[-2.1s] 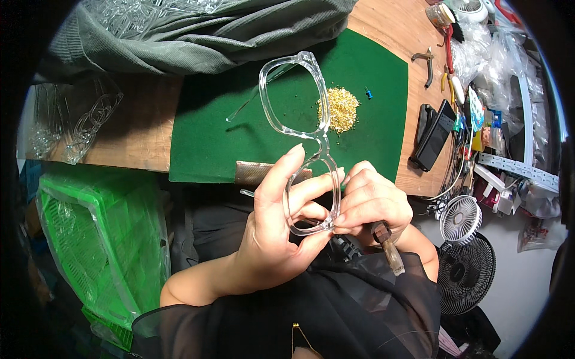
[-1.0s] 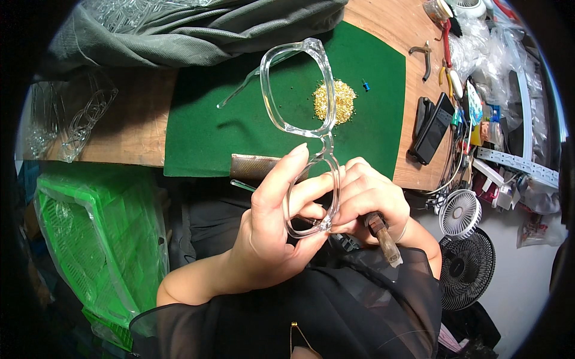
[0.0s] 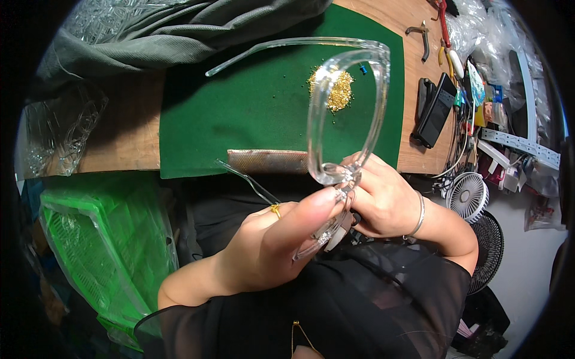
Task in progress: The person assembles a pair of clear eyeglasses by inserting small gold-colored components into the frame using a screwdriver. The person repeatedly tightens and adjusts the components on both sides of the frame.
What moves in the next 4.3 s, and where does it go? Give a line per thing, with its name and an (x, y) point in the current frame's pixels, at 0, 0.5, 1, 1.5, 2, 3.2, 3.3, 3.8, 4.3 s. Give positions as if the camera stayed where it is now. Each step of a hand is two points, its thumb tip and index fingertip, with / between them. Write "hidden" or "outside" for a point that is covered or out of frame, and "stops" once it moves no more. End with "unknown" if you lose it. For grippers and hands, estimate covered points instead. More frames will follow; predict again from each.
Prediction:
clear eyeglass frame: (344, 175) (372, 199) (353, 191) (346, 191) (272, 102) (309, 213) (314, 217) (316, 221) (314, 224)
rusty pliers with white padded jaw: (350, 218) (359, 217) (351, 214) (348, 212) (335, 157) (378, 226) (387, 213) (396, 205) (395, 205)
left hand: (323, 234)/(327, 180) (326, 238)/(352, 206) (317, 235)/(344, 206) (308, 225)/(333, 194) (309, 207)/(236, 97) (325, 230)/(324, 179) (325, 238)/(328, 184) (325, 242)/(331, 191) (321, 244)/(329, 195)
right hand: (341, 209)/(342, 194) (341, 204)/(342, 193) (336, 196)/(339, 187) (339, 199)/(341, 192) (345, 163)/(335, 128) (333, 192)/(343, 178) (334, 201)/(346, 183) (340, 203)/(347, 189) (339, 208)/(348, 193)

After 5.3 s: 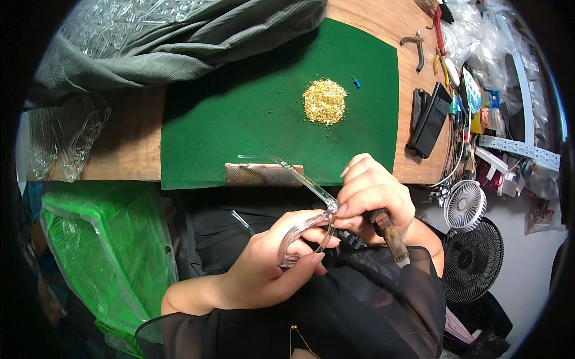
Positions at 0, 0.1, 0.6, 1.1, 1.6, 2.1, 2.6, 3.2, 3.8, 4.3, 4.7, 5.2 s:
clear eyeglass frame: (305, 237) (303, 237) (293, 242) (295, 246) (297, 248) (300, 249) (291, 242) (275, 252) (274, 237) (266, 237) (289, 224) (309, 233)
rusty pliers with white padded jaw: (383, 223) (383, 226) (343, 215) (338, 223) (337, 224) (335, 221) (333, 218) (329, 175) (321, 164) (338, 140) (367, 162) (380, 220)
left hand: (313, 256)/(325, 220) (312, 255)/(325, 243) (304, 261)/(313, 226) (303, 255)/(311, 230) (298, 252)/(314, 232) (298, 246)/(312, 231) (296, 246)/(309, 222) (285, 266)/(305, 202) (278, 303)/(293, 237) (296, 264)/(289, 210) (307, 231)/(304, 200) (321, 251)/(319, 218)
right hand: (331, 227)/(338, 211) (331, 229)/(339, 212) (338, 220)/(336, 205) (334, 223)/(334, 207) (330, 221)/(339, 212) (337, 221)/(334, 201) (332, 216)/(339, 205) (329, 179)/(325, 167) (332, 167)/(326, 136) (329, 144)/(337, 136) (336, 177)/(339, 165) (325, 221)/(336, 213)

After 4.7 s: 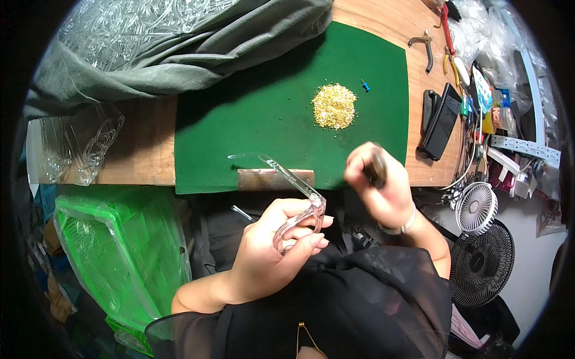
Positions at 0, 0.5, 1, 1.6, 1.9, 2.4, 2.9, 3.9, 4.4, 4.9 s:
clear eyeglass frame: (298, 229) (318, 238) (319, 240) (314, 243) (313, 246) (303, 254) (305, 264) (302, 264) (301, 254) (280, 251)
rusty pliers with white padded jaw: (376, 168) (386, 226) (387, 226) (383, 225) (383, 227) (352, 227) (340, 238) (337, 241) (336, 232) (347, 176)
left hand: (315, 236)/(313, 205) (329, 256)/(327, 223) (329, 256)/(327, 227) (328, 259)/(330, 228) (327, 263)/(330, 234) (318, 270)/(325, 245) (315, 267)/(321, 250) (301, 257)/(319, 247) (299, 250)/(315, 237) (303, 266)/(311, 212)
right hand: (345, 182)/(349, 171) (332, 227)/(342, 220) (338, 229)/(344, 224) (338, 237)/(341, 224) (336, 246)/(340, 227) (341, 228)/(344, 214) (339, 235)/(335, 222) (337, 237)/(339, 226) (330, 230)/(335, 217) (346, 184)/(340, 165)

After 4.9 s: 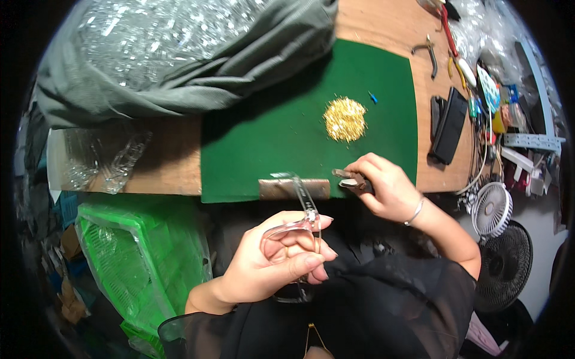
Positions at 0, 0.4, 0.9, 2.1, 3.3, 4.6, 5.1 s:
clear eyeglass frame: (295, 247) (292, 250) (272, 232) (300, 220) (301, 220) (305, 222) (305, 223)
rusty pliers with white padded jaw: (358, 183) (350, 174) (360, 149) (386, 237) (378, 243) stops
left hand: (315, 259)/(322, 213) (311, 243)/(323, 202) (302, 264)/(287, 230) (334, 246)/(328, 193) (332, 255)/(335, 205) stops
right hand: (358, 191)/(351, 173) (356, 180)/(348, 151) (354, 153)/(360, 145) (338, 241)/(339, 228) (341, 248)/(341, 236) stops

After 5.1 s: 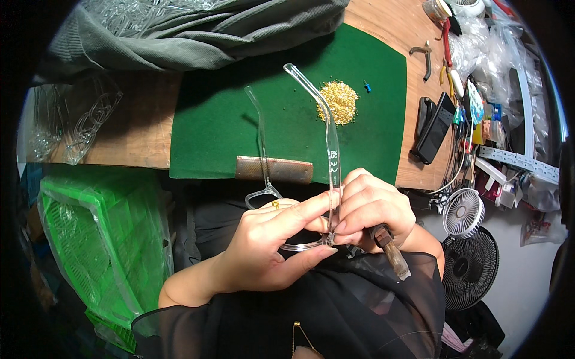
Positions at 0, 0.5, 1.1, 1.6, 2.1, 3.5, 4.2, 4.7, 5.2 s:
rusty pliers with white padded jaw: (381, 237) (379, 238) (381, 244) (377, 238) (378, 242) (342, 229) (343, 232) stops
left hand: (324, 249)/(335, 191) (324, 247)/(333, 189) (325, 248)/(335, 191) (323, 248)/(333, 191) (327, 247)/(335, 191) (319, 254)/(336, 207) (308, 249)/(336, 217) (314, 246)/(337, 218) (310, 248)/(332, 224)
right hand: (333, 243)/(337, 227) (331, 241)/(336, 226) (334, 242)/(335, 225) (331, 239)/(336, 224) (331, 244)/(333, 225) (337, 226)/(342, 210) (341, 224)/(350, 213) (339, 221)/(344, 209) (342, 222)/(349, 214)

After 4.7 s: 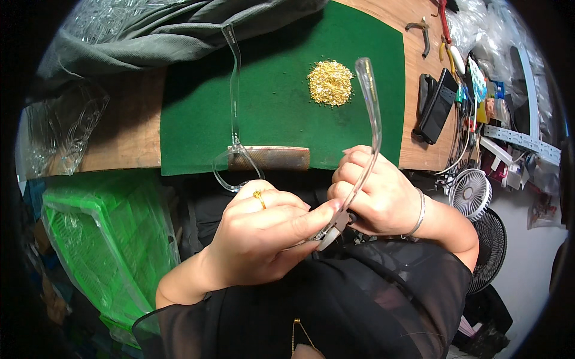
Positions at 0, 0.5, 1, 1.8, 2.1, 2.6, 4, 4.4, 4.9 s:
clear eyeglass frame: (283, 202) (280, 204) (281, 202) (275, 204) (270, 191) (267, 179) (273, 181) (281, 192) (282, 192)
rusty pliers with white padded jaw: (341, 221) (343, 224) (338, 219) (338, 218) (352, 173) (328, 151) (353, 126) (385, 223) (384, 220)
left hand: (312, 239)/(335, 208) (308, 240)/(330, 214) (306, 236)/(322, 204) (306, 239)/(327, 202) (306, 241)/(305, 167) (279, 240)/(285, 146) (314, 217)/(306, 151) (330, 229)/(320, 162) (327, 230)/(320, 165)
right hand: (339, 209)/(344, 196) (343, 210)/(350, 202) (341, 207)/(344, 195) (340, 207)/(349, 199) (342, 191)/(345, 170) (322, 163)/(317, 143) (338, 141)/(338, 132) (325, 216)/(333, 203) (325, 220)/(328, 205)

